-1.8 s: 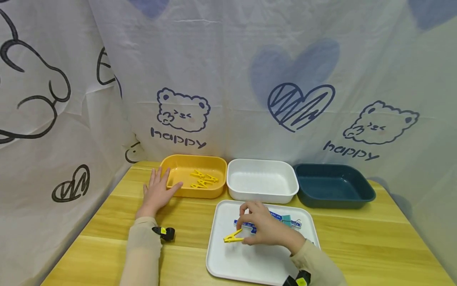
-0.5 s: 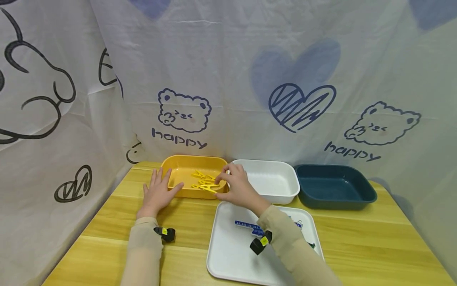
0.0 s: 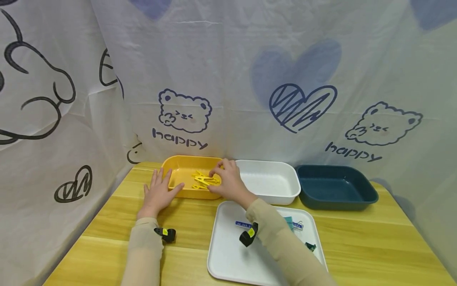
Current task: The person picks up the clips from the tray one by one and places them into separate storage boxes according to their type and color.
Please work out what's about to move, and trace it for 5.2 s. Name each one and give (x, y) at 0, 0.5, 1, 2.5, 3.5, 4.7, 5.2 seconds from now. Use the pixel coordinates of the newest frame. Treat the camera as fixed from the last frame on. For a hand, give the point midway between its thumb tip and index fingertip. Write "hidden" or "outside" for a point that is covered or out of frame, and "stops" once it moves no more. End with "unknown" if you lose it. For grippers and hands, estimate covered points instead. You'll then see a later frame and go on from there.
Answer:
yellow clothespin: (204, 180) (202, 177) (198, 176) (193, 180) stops
right hand: (208, 181) (204, 178) (200, 176) (196, 178) (196, 180) (198, 173) (208, 169)

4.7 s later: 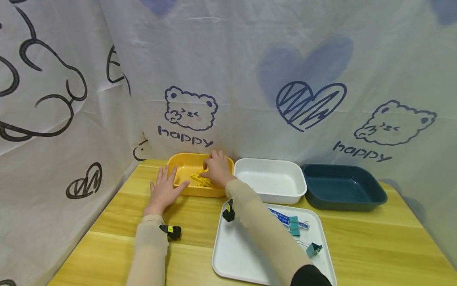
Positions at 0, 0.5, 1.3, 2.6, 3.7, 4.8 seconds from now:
right hand: (203, 171) (214, 167) (245, 167) (307, 212) (313, 241) (308, 241)

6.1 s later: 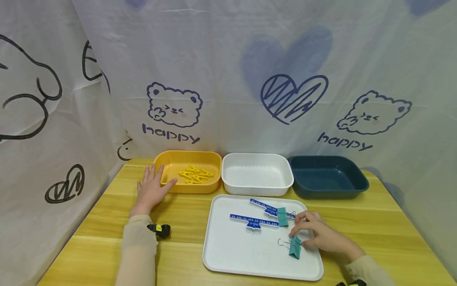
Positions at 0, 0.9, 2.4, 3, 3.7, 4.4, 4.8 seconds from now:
teal binder clip: (295, 247) (290, 247) (292, 237) (293, 227) (285, 214) (276, 202) (273, 195)
right hand: (291, 235) (289, 241) (292, 233) (293, 225) (284, 212) (277, 200) (274, 195)

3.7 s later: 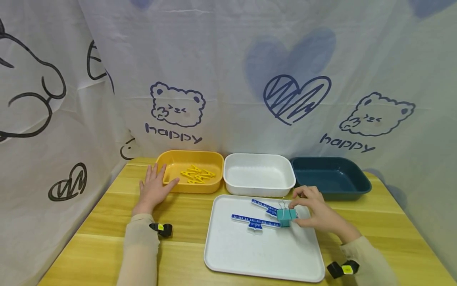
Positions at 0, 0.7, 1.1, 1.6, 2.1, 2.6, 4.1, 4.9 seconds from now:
teal binder clip: (287, 214) (278, 202) (276, 195) (264, 187) (254, 179) (245, 176) (244, 181) (244, 180)
right hand: (286, 213) (279, 201) (276, 195) (266, 186) (255, 179) (247, 176) (246, 180) (249, 178)

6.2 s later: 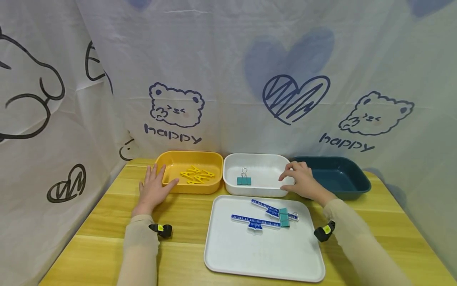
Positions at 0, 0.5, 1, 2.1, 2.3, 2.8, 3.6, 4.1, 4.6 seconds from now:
teal binder clip: (284, 218) (284, 218) (284, 218) (287, 218) (289, 219) (290, 221) (291, 207) (285, 198) (281, 191)
right hand: (276, 183) (285, 192) (283, 203) (283, 212) (286, 213) (289, 214) (291, 204) (286, 196) (282, 188)

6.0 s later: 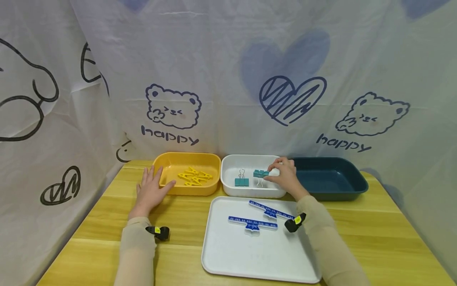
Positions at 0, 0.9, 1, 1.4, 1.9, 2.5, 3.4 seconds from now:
teal binder clip: (261, 173) (258, 181) stops
right hand: (263, 174) (260, 179) (260, 179) (261, 182) (260, 182) (264, 180) (278, 182)

